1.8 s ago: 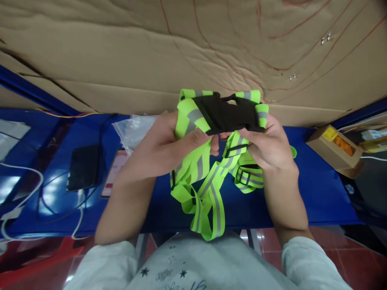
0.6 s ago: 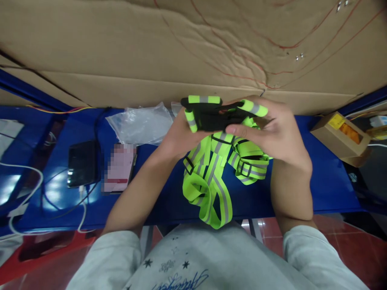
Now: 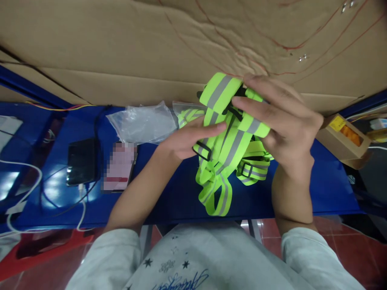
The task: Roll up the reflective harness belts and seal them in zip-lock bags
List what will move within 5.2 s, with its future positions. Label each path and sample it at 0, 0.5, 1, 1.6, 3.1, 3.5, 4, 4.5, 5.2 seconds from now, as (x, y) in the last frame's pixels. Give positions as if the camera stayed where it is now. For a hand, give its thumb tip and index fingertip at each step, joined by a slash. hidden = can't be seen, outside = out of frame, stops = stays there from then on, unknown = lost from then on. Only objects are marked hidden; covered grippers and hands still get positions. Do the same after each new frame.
neon reflective harness belt: (227, 133) (226, 133) (229, 131) (210, 122) (207, 111) (199, 99) (197, 100) (188, 92) (192, 96)
left hand: (231, 125)/(238, 124) (233, 125)/(234, 117) (241, 143)/(245, 136) (230, 117)/(234, 114) (193, 76)/(214, 79) (172, 71)/(192, 72) (175, 67)/(200, 75) (163, 62)/(181, 65) (165, 65)/(184, 68)
right hand: (256, 119)/(234, 100) (231, 131)/(233, 87) (226, 119)/(233, 99) (232, 142)/(220, 91) (215, 129)/(221, 123) (214, 123)/(216, 108) (229, 121)/(223, 119) (212, 124)/(211, 110) (203, 135)/(196, 123)

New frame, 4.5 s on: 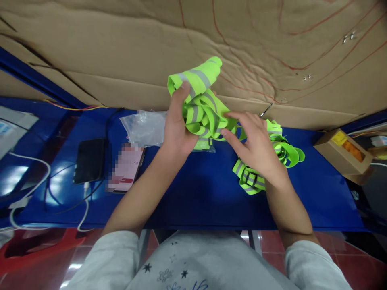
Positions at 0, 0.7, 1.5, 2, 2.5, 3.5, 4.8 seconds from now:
neon reflective harness belt: (203, 103) (206, 107) (201, 102) (203, 113) (240, 124) (247, 123) (216, 115)
left hand: (184, 77)/(200, 79) (186, 79)/(203, 82) (179, 72)/(200, 78) (189, 87)/(192, 85) (235, 141)/(230, 91) (250, 134)/(251, 121) (219, 113)/(220, 107)
right hand: (222, 133)/(222, 119) (212, 142)/(206, 130) (203, 144)/(196, 142) (211, 141)/(208, 149) (259, 133)/(269, 91) (248, 110)/(259, 90) (231, 160)/(225, 159)

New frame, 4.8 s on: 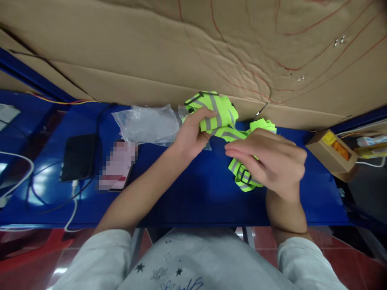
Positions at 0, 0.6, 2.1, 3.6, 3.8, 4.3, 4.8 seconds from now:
neon reflective harness belt: (213, 111) (230, 128) (242, 140) (254, 151) (258, 151) (234, 172) (232, 180)
clear zip-lock bag: (147, 124) (147, 124) (147, 124) (159, 110) (205, 174) (191, 196) (195, 185)
left hand: (216, 110)/(217, 104) (233, 124)/(231, 128) (247, 164)/(252, 128) (148, 136)/(155, 127) (181, 174)/(187, 168) (184, 175)/(193, 170) (214, 194)/(213, 189)
right hand: (227, 156)/(221, 154) (236, 148)/(223, 150) (256, 170)/(247, 114) (254, 151)/(253, 144) (259, 150)/(256, 143) (231, 181)/(232, 168) (227, 180)/(229, 173)

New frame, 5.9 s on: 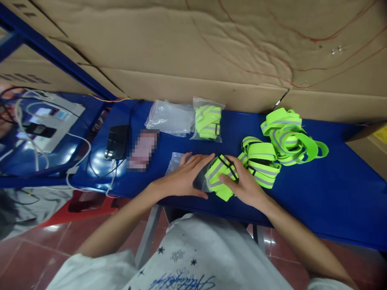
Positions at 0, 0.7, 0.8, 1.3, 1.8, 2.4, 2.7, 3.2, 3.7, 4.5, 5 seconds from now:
neon reflective harness belt: (221, 177) (219, 186) (219, 187) (219, 186) (217, 191) (220, 185) (220, 184) (231, 167) (228, 164) (228, 168) (224, 172)
clear zip-lock bag: (184, 171) (186, 174) (185, 176) (186, 180) (187, 185) (190, 179) (193, 174) (209, 154) (194, 155) (196, 161) (197, 169)
left hand: (207, 200)/(214, 155) (212, 199)/(216, 156) (211, 205)/(218, 157) (211, 204)/(216, 159) (212, 207)/(218, 172) (210, 195)/(220, 162) (220, 187)/(231, 158) (231, 172)/(238, 144) (227, 168)/(232, 147) (230, 173)/(234, 148) (231, 179)/(239, 153)
right hand: (220, 175)/(223, 156) (218, 176)/(215, 170) (218, 176)/(215, 170) (217, 179)/(215, 175) (215, 183)/(214, 180) (216, 181)/(215, 173) (220, 185)/(217, 176) (233, 166)/(230, 160) (221, 170)/(225, 154) (228, 166)/(225, 161) (228, 170)/(225, 158)

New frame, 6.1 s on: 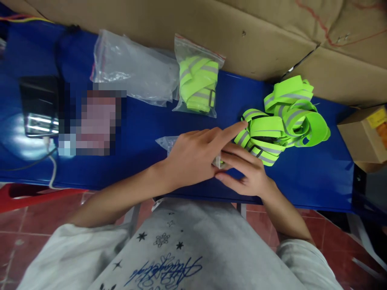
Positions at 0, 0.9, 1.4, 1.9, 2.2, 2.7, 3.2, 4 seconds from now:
neon reflective harness belt: (216, 161) (187, 168) (191, 161) (198, 159) (198, 155) (195, 153) (197, 155) (201, 163)
clear zip-lock bag: (189, 155) (189, 166) (192, 158) (200, 154) (198, 150) (197, 147) (199, 149) (202, 157)
left hand: (218, 151)/(242, 126) (215, 156)/(217, 132) (210, 139)/(208, 137) (207, 127)/(211, 136) (197, 111)/(207, 126) (191, 106)/(200, 121) (198, 115)/(204, 122) (214, 139)/(213, 135)
right hand: (217, 175)/(212, 160) (219, 170)/(213, 166) (215, 169)/(213, 165) (227, 156)/(238, 158) (228, 146)/(234, 143) (226, 148)/(230, 152) (230, 147)/(232, 151) (226, 152)/(228, 155)

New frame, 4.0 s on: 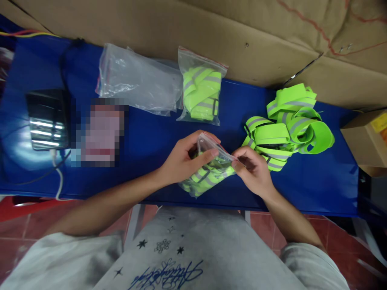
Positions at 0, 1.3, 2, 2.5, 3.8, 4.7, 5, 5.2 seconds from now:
neon reflective harness belt: (207, 174) (213, 189) (214, 196) (213, 197) (250, 118) (255, 117) stops
clear zip-lock bag: (208, 168) (215, 183) (217, 191) (216, 193) (254, 118) (261, 118) stops
neon reflective harness belt: (300, 130) (300, 130) (300, 130) (300, 130) (300, 130) (299, 141) (311, 150) outside
left hand: (221, 151)/(218, 146) (228, 172)/(231, 148) (230, 190)/(232, 146) (231, 190)/(231, 145) (138, 83)/(143, 68) (188, 133)/(197, 131) (229, 171)/(242, 153) (325, 227)/(348, 141)
right hand: (231, 161)/(234, 164) (226, 166)/(231, 169) (225, 168)/(228, 171) (224, 166)/(224, 166) (251, 142)/(245, 138) (299, 129)/(296, 126) outside/(377, 126) unknown

